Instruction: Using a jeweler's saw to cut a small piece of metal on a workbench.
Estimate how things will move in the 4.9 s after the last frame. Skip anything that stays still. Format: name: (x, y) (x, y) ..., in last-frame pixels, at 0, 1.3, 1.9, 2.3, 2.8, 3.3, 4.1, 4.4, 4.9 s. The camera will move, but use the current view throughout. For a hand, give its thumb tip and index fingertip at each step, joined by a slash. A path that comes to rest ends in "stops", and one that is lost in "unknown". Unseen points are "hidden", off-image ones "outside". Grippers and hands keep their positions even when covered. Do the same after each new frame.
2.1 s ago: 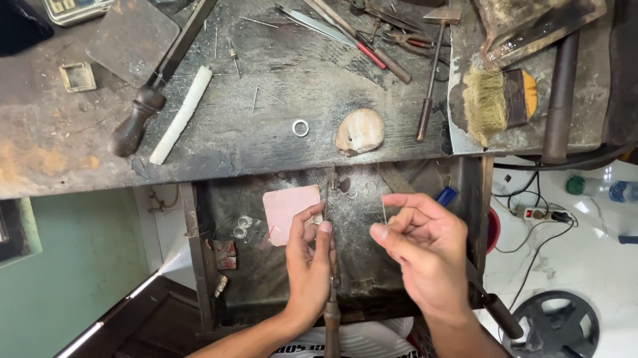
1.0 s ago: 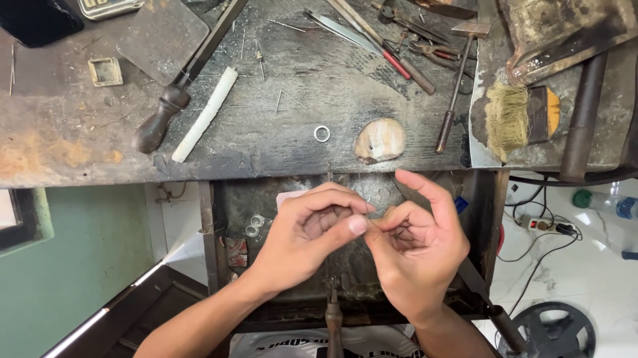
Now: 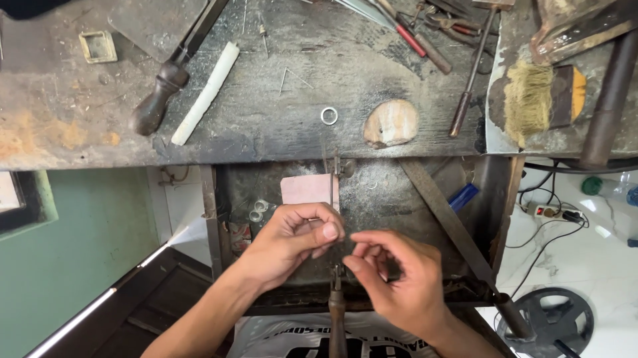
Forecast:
jeweler's saw with wooden handle: (336, 254) (334, 248) (335, 242) (331, 241) (330, 239) (336, 237) (339, 246) (345, 242) (343, 239)
left hand: (337, 233)/(338, 236) (338, 260)/(345, 261) (336, 263)/(344, 261) (335, 263)/(341, 260) (337, 274)/(344, 257) (344, 272)/(330, 242) (332, 251)/(337, 260) (333, 249)/(340, 260) (338, 248)/(345, 258)
right hand: (347, 258)/(350, 240) (353, 276)/(354, 260) (345, 283)/(350, 256) (343, 285)/(347, 253) (345, 272)/(346, 262) (347, 272)/(346, 264) (344, 263)/(343, 259) (348, 261)/(350, 266) (352, 259)/(355, 268)

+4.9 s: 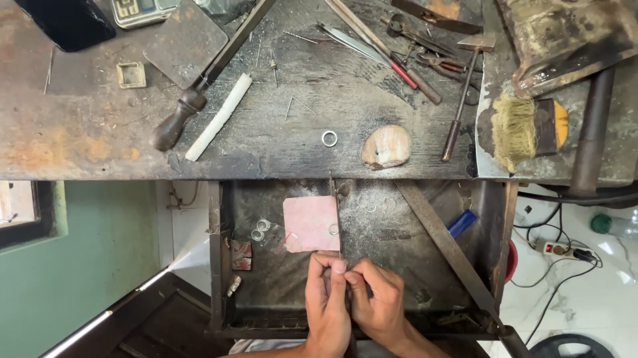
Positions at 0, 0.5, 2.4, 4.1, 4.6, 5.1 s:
jeweler's saw with wooden handle: (339, 247) (339, 245) (321, 260) (317, 255) (333, 254) (350, 254)
left hand: (337, 264)/(344, 276) (335, 264)/(343, 273) outside unknown
right hand: (350, 274)/(353, 286) (347, 272)/(355, 285) (352, 251)/(341, 250) (332, 188)/(335, 202) (343, 198)/(340, 194) (377, 318)/(367, 324)

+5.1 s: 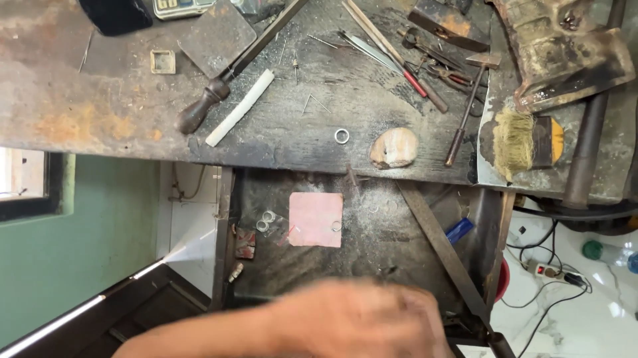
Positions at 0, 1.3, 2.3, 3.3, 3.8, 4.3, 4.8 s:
jeweler's saw with wooden handle: (355, 244) (388, 181) (448, 178) (463, 176) (403, 169) (400, 158) (416, 159)
white wax candle stick: (241, 108) (335, 170) (288, 126) stops
silver ring: (341, 135) (341, 135) (341, 135) (381, 137) (385, 144) (388, 141) (400, 137)
left hand: (374, 283)/(396, 315) (333, 159)/(348, 156) (198, 57)/(208, 57) (386, 135)/(384, 127) (376, 135)/(381, 140) (380, 130)/(382, 135) (390, 127)/(404, 128)
right hand: (376, 309)/(366, 316) (366, 228)/(380, 205) (407, 231)/(425, 206) (419, 233)/(444, 205) (403, 218)/(405, 213) (403, 210)/(407, 206) (411, 210)/(415, 204)

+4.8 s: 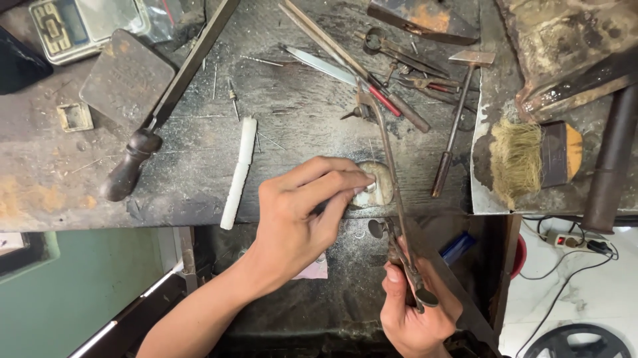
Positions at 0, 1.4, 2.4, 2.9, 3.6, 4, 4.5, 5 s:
jeweler's saw with wooden handle: (397, 199) (388, 207) (391, 217) (389, 210) (394, 220) (388, 216) (378, 192) (392, 222)
left hand: (352, 183)/(369, 185) (354, 189)/(355, 196) stops
right hand: (392, 269)/(399, 253) (387, 269)/(394, 254) (392, 279)/(396, 268) (397, 278)/(399, 272) (404, 285)/(405, 275) (401, 280)/(407, 271) (391, 265)/(398, 249) (405, 284)/(405, 278)

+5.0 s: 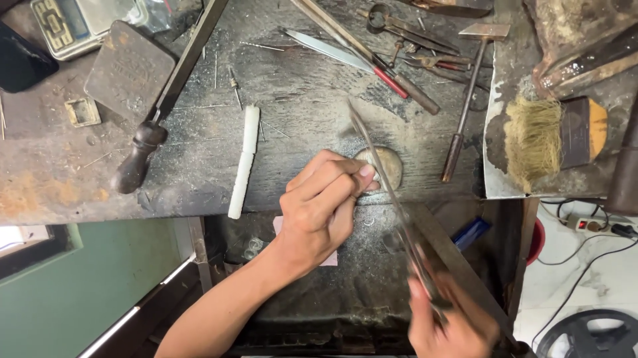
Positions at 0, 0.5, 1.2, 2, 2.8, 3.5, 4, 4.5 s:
jeweler's saw with wooden handle: (398, 209) (392, 198) (399, 208) (412, 204) (409, 188) (411, 183) (412, 183) (409, 221)
silver ring: hidden hidden hidden (373, 174) (376, 179) (381, 179) (381, 178) (352, 175)
left hand: (364, 172)/(362, 184) (365, 175)/(363, 183) (365, 174)/(365, 182) (374, 179)/(370, 176) (378, 185)/(376, 170) (371, 181)/(379, 168) (371, 179)/(378, 172) (376, 180)/(375, 176)
right hand: (411, 271)/(412, 264) (410, 264)/(411, 244) (413, 273)/(417, 263) (420, 275)/(425, 257) (410, 262)/(411, 245) (399, 261)/(400, 245) (393, 266)/(397, 250) (400, 292)/(402, 274)

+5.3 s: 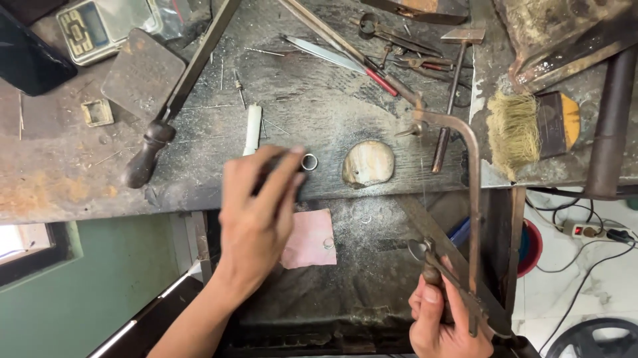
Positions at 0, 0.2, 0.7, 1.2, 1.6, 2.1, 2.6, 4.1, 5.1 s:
jeweler's saw with wooden handle: (463, 219) (446, 212) (371, 200) (371, 215) (402, 212) (316, 250) (380, 214) (379, 180) (385, 185)
white wax candle stick: (251, 139) (243, 157) (323, 212) (294, 209) (297, 205) (303, 223) (298, 207) (230, 144) (230, 144)
silver ring: (309, 161) (309, 161) (309, 161) (309, 161) (309, 161) (309, 161) (309, 161) (365, 161) (365, 160)
left hand: (296, 173)/(294, 148) (250, 169)/(236, 154) (307, 236)/(322, 231) (288, 212)/(311, 217) (293, 213)/(312, 216) (298, 227)/(321, 231) (287, 217)/(304, 214) (361, 162)/(361, 163) (363, 156)/(363, 154)
right hand: (438, 283)/(440, 258) (420, 285)/(424, 267) (375, 274)/(378, 253) (375, 287)/(378, 264) (388, 288)/(392, 264) (375, 285)/(381, 266) (388, 289)/(383, 264) (398, 242)/(404, 224) (403, 240)/(407, 227)

